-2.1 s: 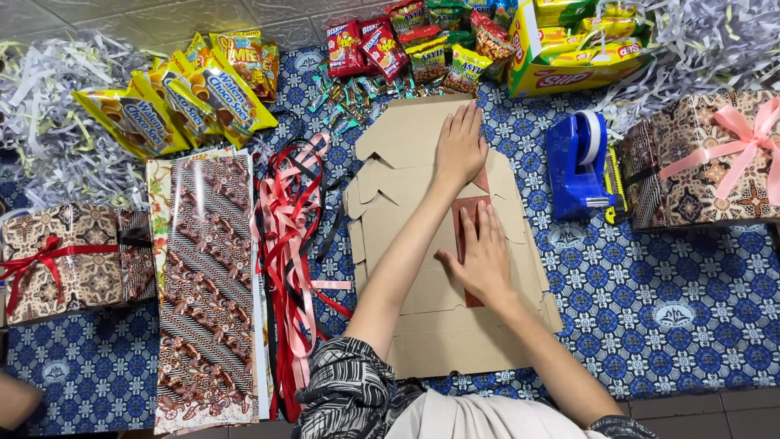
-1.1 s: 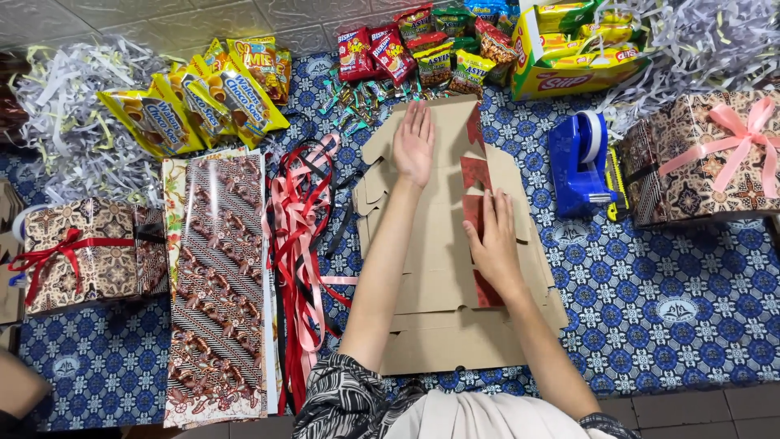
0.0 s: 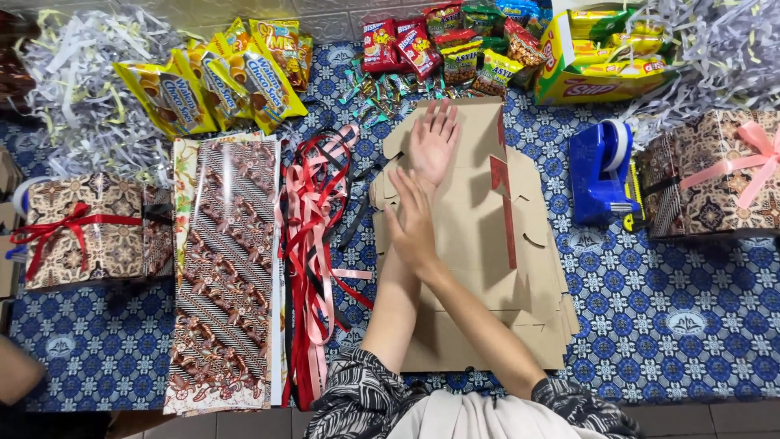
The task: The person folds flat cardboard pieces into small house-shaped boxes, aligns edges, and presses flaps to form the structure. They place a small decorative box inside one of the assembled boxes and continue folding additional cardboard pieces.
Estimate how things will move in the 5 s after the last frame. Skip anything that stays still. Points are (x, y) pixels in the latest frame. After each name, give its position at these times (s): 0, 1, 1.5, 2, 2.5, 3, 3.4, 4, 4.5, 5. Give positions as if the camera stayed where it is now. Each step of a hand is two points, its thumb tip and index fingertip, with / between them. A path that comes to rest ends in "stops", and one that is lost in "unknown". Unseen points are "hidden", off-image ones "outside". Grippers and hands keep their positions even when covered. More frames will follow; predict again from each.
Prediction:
die-cut cardboard box blank with red outer side: (456, 205) (468, 204) (474, 203) (473, 202) (473, 203) (474, 204) (473, 203) (477, 205) stops
left hand: (419, 117)/(436, 99) (406, 137)/(385, 117) (437, 129)/(415, 110) (414, 167)/(411, 162) (418, 167)/(409, 163) (439, 181)/(429, 186) (427, 178)/(409, 191) (426, 203)/(414, 205) (461, 230)/(448, 202) (445, 250)/(433, 248)
right hand: (385, 206)/(388, 172) (465, 155)/(472, 131) (465, 158)/(472, 131) (438, 168)/(434, 145) (429, 162)/(424, 150) (438, 181)/(437, 150) (439, 181)/(439, 153) (442, 185)/(443, 158) (439, 183)/(442, 158) (440, 183)/(439, 151)

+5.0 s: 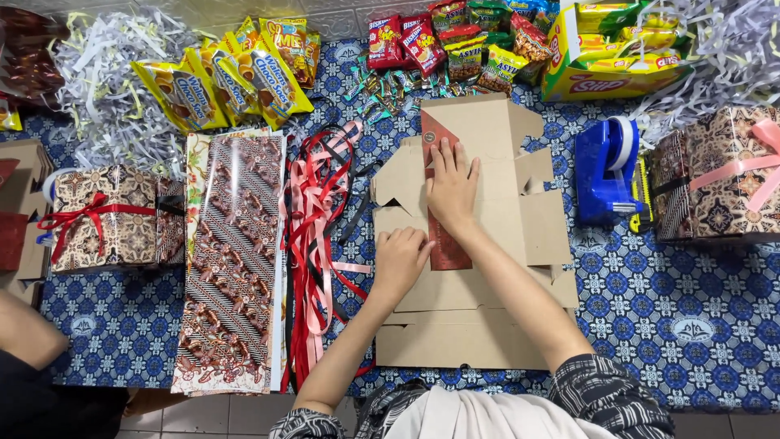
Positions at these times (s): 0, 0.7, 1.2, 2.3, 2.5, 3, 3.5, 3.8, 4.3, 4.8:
die-cut cardboard box blank with red outer side: (473, 201) (472, 192) (475, 188) (473, 191) (472, 191) (473, 192) (458, 187) (429, 189) (431, 182) (437, 161)
left hand: (436, 246)/(425, 244) (445, 258)/(440, 244) (467, 261)/(445, 222) (471, 248)/(447, 209) (470, 247)/(446, 208) (419, 234)/(418, 203) (409, 240)/(406, 218) (443, 258)/(442, 254) (436, 222)/(443, 219) (441, 201)/(447, 204)
right hand: (435, 180)/(434, 147) (428, 164)/(431, 140) (418, 164)/(427, 136) (411, 150)/(418, 120) (433, 147)/(441, 117) (425, 261)/(432, 223) (450, 263)/(417, 243) (500, 254)/(475, 227) (535, 267)/(525, 224) (498, 200)/(506, 199)

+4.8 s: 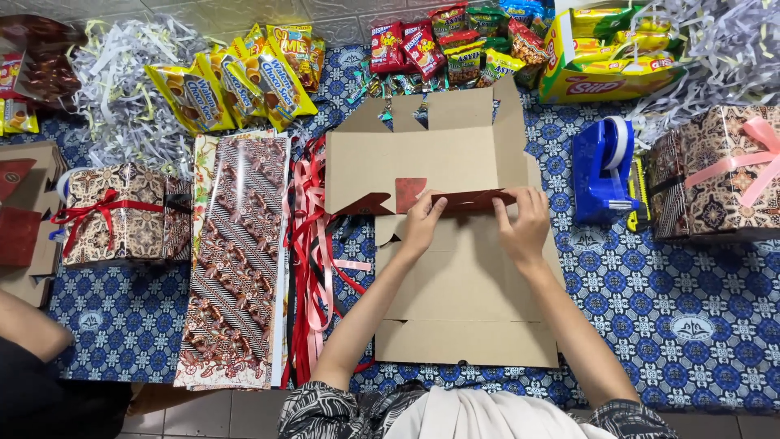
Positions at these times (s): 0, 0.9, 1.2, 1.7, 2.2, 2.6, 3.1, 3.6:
left hand: (440, 199)/(447, 202) (443, 200)/(448, 202) (443, 202)/(447, 203) (444, 206)/(445, 206) (445, 207)/(448, 195) (424, 206)/(399, 183) (422, 221)/(423, 212) (446, 215)/(454, 217)
right hand: (496, 197)/(504, 196) (493, 201)/(500, 197) (491, 202)/(496, 201) (491, 203)/(496, 202) (488, 205)/(496, 198) (488, 204)/(500, 207) (493, 202)/(503, 206) (477, 213)/(487, 215)

